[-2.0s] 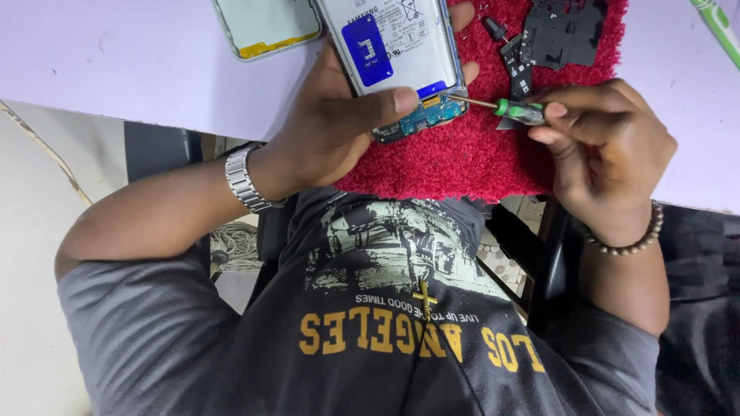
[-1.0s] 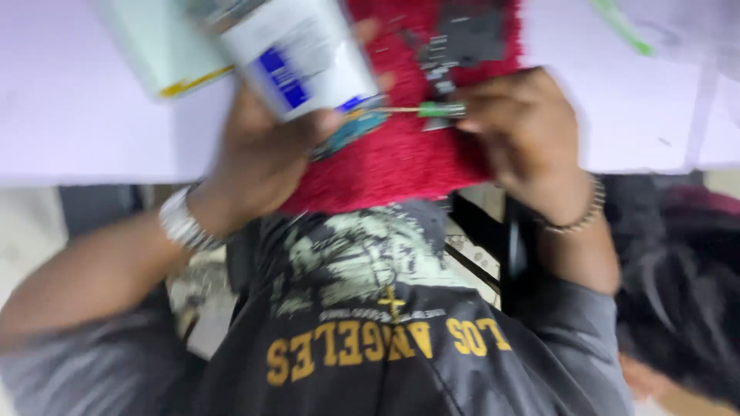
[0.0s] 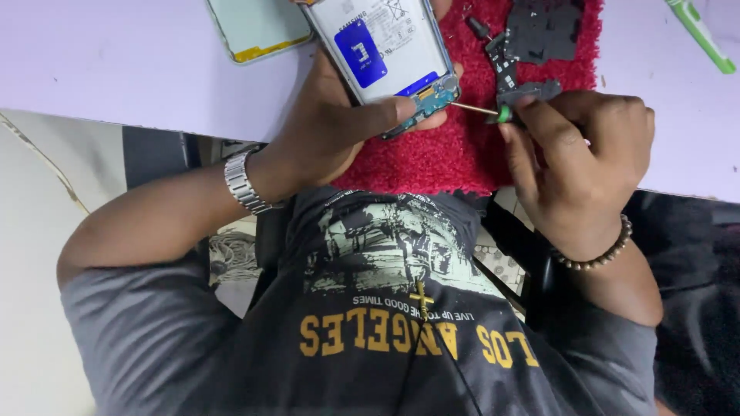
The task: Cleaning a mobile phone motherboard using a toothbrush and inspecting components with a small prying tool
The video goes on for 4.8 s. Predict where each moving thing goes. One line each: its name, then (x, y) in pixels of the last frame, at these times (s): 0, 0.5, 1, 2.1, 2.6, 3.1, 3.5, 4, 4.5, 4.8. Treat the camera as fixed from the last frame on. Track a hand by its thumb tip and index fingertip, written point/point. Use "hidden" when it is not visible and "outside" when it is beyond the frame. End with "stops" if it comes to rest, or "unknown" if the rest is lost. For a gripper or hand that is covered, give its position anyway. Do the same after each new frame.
opened smartphone: (372, 35) (373, 43) (373, 46) (383, 51) (371, 43) (376, 43) (371, 38) (375, 39) (380, 46) (379, 44)
green-handled screwdriver: (504, 113) (500, 112) (497, 107) (499, 100) (546, 38) (549, 56) stops
flat metal prying blade: (497, 122) (497, 122) (497, 122) (497, 122) (497, 122) (497, 122) (501, 112) (533, 101) (478, 121) (449, 114)
small blue circuit board: (432, 102) (431, 112) (428, 115) (433, 115) (417, 106) (425, 99) (424, 102) (421, 110) (421, 120) (416, 120)
orange and black flex cable: (502, 62) (502, 62) (502, 62) (502, 62) (502, 62) (502, 62) (496, 55) (489, 54) (480, 54) (480, 54)
small black plastic cover: (532, 94) (532, 94) (532, 94) (532, 94) (532, 94) (532, 94) (521, 73) stops
left hand: (416, 113)/(404, 11) (411, 120)/(392, 46) (410, 123)/(398, 25) (411, 124)/(390, 40) (401, 100)/(389, 6) (409, 100)/(415, 15) (408, 99)/(416, 14) (408, 106)/(415, 12) (414, 113)/(418, 22) (410, 113)/(412, 29)
right hand: (509, 119)/(526, 107) (509, 116)/(523, 107) (503, 105)/(516, 106) (515, 110)/(520, 101) (568, 71)/(559, 47) (517, 125)/(534, 116) (511, 109)/(518, 107) (542, 106)/(540, 112) (497, 126)/(492, 114) (468, 112)/(466, 94)

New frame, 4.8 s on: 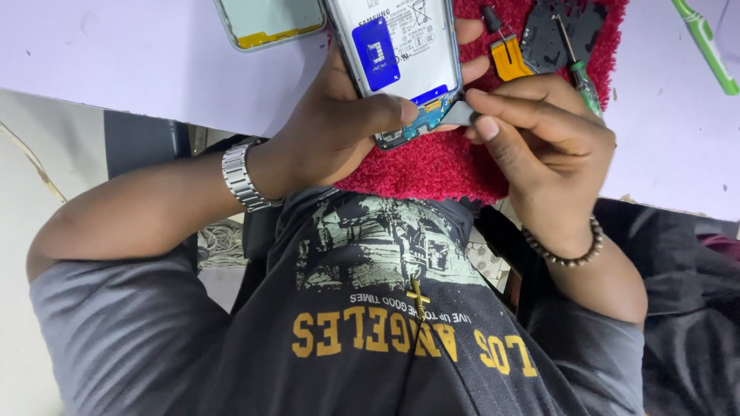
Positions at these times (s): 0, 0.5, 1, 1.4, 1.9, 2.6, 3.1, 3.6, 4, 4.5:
opened smartphone: (393, 35) (389, 34) (391, 36) (394, 32) (389, 30) (388, 37) (393, 43) (387, 35) (374, 34) (377, 37)
flat metal prying blade: (460, 114) (458, 105) (460, 112) (463, 113) (505, 95) (508, 115) (493, 127) (486, 112) (430, 132) (419, 132)
small blue circuit board: (427, 120) (425, 120) (426, 123) (427, 124) (428, 119) (426, 118) (428, 119) (421, 117) (396, 126) (396, 130)
left hand: (421, 112)/(429, 20) (414, 111)/(423, 23) (414, 117)/(425, 35) (421, 122)/(445, 24) (422, 116)/(447, 13) (416, 103)/(441, 31) (414, 113)/(434, 37) (404, 78)/outside (387, 67)/(429, 26) (393, 76)/(425, 27)
right hand: (480, 114)/(481, 95) (472, 103)/(485, 93) (472, 120)/(492, 116) (475, 110)/(489, 103) (517, 93)/(542, 84) (440, 118)/(483, 84) (462, 103)/(475, 100) (485, 121)/(474, 96) (450, 123)/(443, 137) (440, 131)/(433, 136)

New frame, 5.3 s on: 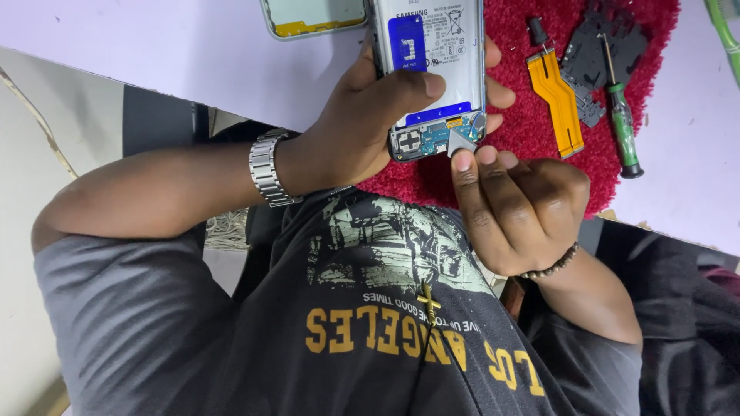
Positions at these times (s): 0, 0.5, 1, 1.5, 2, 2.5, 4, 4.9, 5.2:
opened smartphone: (428, 40) (424, 34) (421, 33) (427, 46) (426, 48) (424, 50) (419, 53) (401, 53) (400, 51)
left hand: (442, 84)/(484, 45) (435, 80)/(487, 50) (430, 73)/(481, 48) (442, 91)/(487, 52) (440, 92)/(490, 52) (443, 95)/(479, 54) (436, 99)/(488, 55) (438, 106)/(481, 50) (441, 104)/(483, 46)
right hand: (488, 145)/(463, 154) (492, 141)/(457, 152) (480, 138)/(453, 150) (481, 152)/(462, 158) (488, 151)/(463, 159) (477, 150)/(462, 156) (477, 151)/(454, 163) (467, 147)/(452, 156) (462, 148)/(452, 155)

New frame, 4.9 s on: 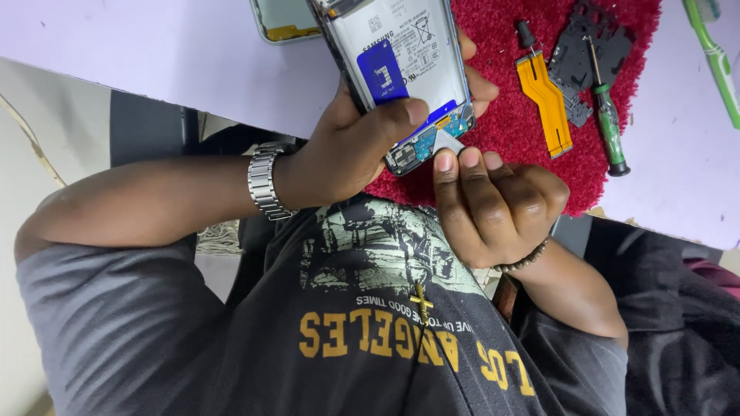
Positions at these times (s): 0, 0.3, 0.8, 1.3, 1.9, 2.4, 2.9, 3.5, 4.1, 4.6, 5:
opened smartphone: (391, 55) (390, 53) (387, 48) (412, 55) (419, 53) (420, 48) (415, 49) (423, 58) (427, 60) (420, 51) (412, 44)
flat metal prying blade: (446, 142) (447, 141) (450, 135) (480, 126) (522, 115) (498, 147) (505, 158) (509, 141) (506, 143) (504, 137) (500, 140)
small blue circuit board: (430, 139) (431, 138) (431, 133) (442, 151) (452, 152) (450, 144) (454, 140) (462, 144) (460, 149) (456, 145) (451, 139)
left hand: (429, 108)/(470, 52) (432, 106)/(472, 48) (425, 102)/(464, 47) (446, 123)/(473, 60) (456, 133)/(483, 53) (454, 119)/(484, 39) (459, 118)/(483, 37) (473, 130)/(505, 57) (471, 134)/(503, 61) (468, 125)/(493, 35) (459, 114)/(477, 21)
right hand: (458, 148)/(444, 156) (453, 148)/(444, 155) (457, 145)/(443, 147) (495, 132)/(473, 132) (555, 121)/(541, 105) (517, 143)/(521, 158) (519, 167)/(524, 167) (535, 141)/(531, 125) (533, 140)/(523, 127) (527, 125)/(517, 116) (494, 154)/(509, 171)

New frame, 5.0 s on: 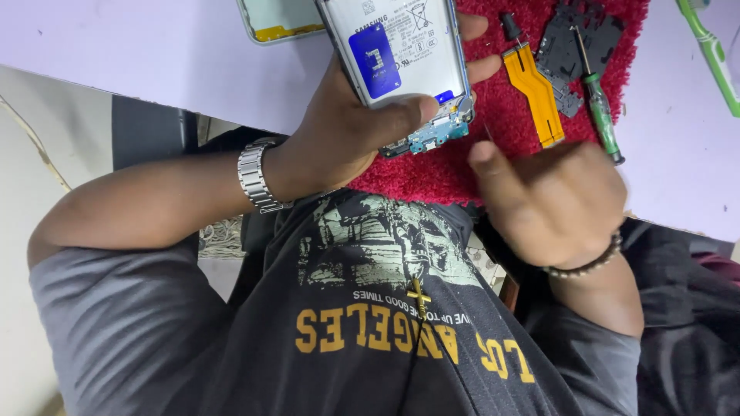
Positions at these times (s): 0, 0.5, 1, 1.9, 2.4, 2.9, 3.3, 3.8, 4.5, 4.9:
opened smartphone: (391, 40) (391, 41) (392, 42) (452, 78) (484, 126) (485, 149) (470, 149) (456, 146) (444, 152) (445, 152)
flat metal prying blade: (488, 134) (499, 176) (501, 159) (695, 123) (614, 163) (635, 147) (620, 86) (587, 81) (546, 73) (549, 73)
small blue circuit board: (438, 134) (534, 160) (522, 127) (517, 141) (517, 141) (517, 141) (517, 141) (517, 141) hidden hidden
left hand: (440, 107)/(453, 16) (440, 108)/(455, 20) (435, 112)/(451, 18) (447, 123)/(499, 54) (465, 156)/(505, 83) (485, 168)/(522, 121) (484, 159)/(504, 122) (478, 150)/(481, 120) (474, 147)/(447, 70) (471, 145)/(447, 70)
right hand: (482, 148)/(499, 165) (522, 160)/(523, 152) (530, 135)/(526, 141) (714, 149)/(713, 146) (674, 166)/(669, 165) (670, 154)/(683, 141) (648, 107)/(645, 88) (558, 89)/(568, 98) (512, 98)/(519, 99) (508, 103)/(517, 100)

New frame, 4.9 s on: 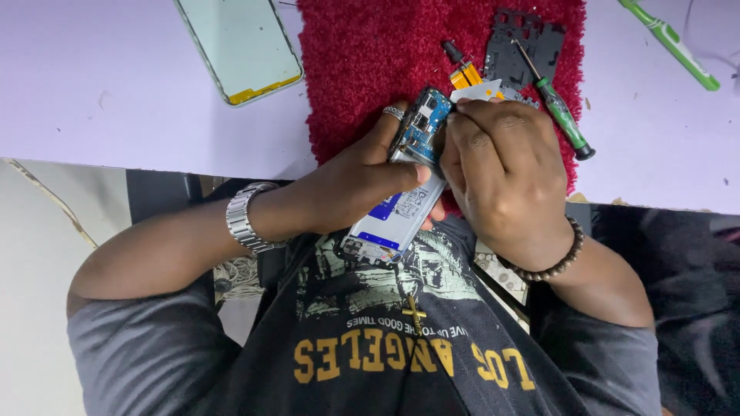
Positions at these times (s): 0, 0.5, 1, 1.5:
left hand: (424, 166)/(403, 100) (429, 177)/(422, 107) (425, 174)/(413, 100) (422, 172)/(430, 123)
right hand: (447, 124)/(454, 121) (463, 131)/(459, 127) (454, 129)/(458, 137) (443, 132)/(452, 124)

